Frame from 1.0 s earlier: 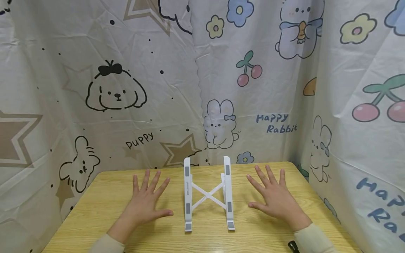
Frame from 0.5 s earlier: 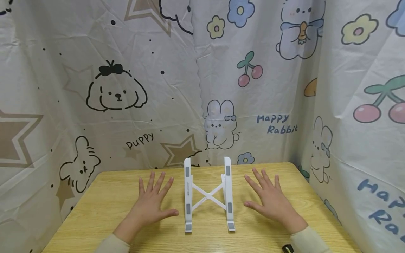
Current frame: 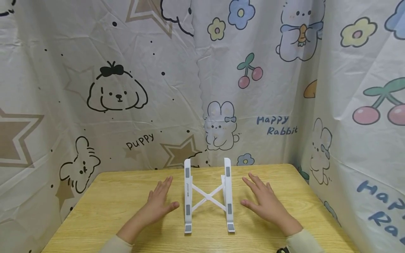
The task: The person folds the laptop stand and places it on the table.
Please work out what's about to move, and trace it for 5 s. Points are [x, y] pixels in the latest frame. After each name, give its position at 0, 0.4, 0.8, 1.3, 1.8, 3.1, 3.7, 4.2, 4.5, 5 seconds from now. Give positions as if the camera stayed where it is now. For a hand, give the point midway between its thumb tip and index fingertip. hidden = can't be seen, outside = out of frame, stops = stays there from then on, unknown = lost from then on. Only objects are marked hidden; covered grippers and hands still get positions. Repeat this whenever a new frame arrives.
left hand: [177, 187] [177, 184] [181, 187] [184, 192] [189, 197] stops
right hand: [240, 187] [239, 187] [236, 188] [231, 191] [229, 195] stops

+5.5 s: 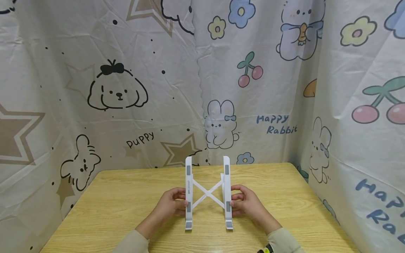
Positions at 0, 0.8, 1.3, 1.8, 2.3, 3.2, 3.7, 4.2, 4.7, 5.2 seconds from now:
left hand: [189, 194] [191, 194] [192, 193] [194, 194] [196, 193] [200, 193] [204, 193] [207, 193] [207, 194] [206, 201]
right hand: [228, 194] [225, 193] [224, 193] [222, 193] [220, 193] [217, 193] [215, 193] [215, 193] [215, 193] [219, 176]

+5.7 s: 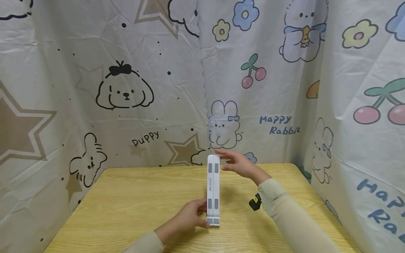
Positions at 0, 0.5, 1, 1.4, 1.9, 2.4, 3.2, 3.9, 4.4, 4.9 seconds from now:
white folding laptop stand: [213, 191] [213, 191] [215, 191] [219, 191] [220, 191] [225, 191] [225, 190] stops
left hand: [209, 209] [210, 209] [210, 207] [210, 207] [211, 206] [210, 205] [211, 205] [206, 198] [204, 198] [202, 194]
right hand: [217, 158] [215, 158] [218, 159] [224, 160] [223, 160] [232, 163] [232, 163] [235, 164] [235, 162] [236, 166]

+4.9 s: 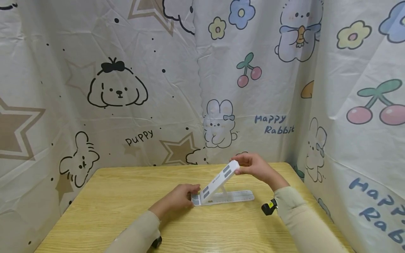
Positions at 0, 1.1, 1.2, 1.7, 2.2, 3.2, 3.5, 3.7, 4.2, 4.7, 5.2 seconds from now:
left hand: [197, 193] [203, 185] [207, 183] [219, 180] [225, 178] [222, 174] [222, 172] [224, 172] [220, 171] stops
right hand: [231, 165] [239, 172] [241, 176] [249, 191] [251, 196] [246, 202] [246, 200] [245, 201] [238, 209] [239, 201] [236, 206]

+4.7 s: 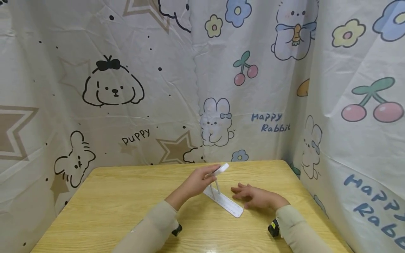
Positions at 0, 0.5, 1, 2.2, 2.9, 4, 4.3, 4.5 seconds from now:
white folding laptop stand: [218, 189] [217, 190] [215, 192] [204, 195] [201, 196] stops
left hand: [218, 170] [219, 168] [215, 169] [204, 171] [200, 170] [195, 176] [196, 185] [196, 187]
right hand: [236, 199] [233, 204] [228, 207] [210, 210] unknown

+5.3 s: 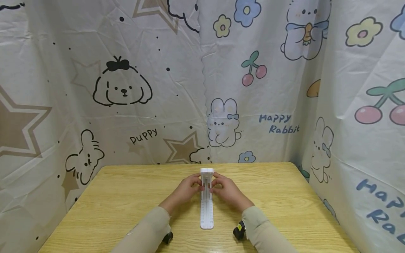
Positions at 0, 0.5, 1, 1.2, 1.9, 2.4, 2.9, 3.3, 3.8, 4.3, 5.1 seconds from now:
left hand: [203, 186] [204, 183] [204, 181] [204, 180] [205, 179] [206, 177] [205, 176] [203, 173] [204, 173] [204, 176] [203, 182]
right hand: [210, 187] [211, 185] [211, 183] [211, 183] [211, 180] [211, 178] [211, 177] [211, 174] [210, 173] [210, 176] [210, 182]

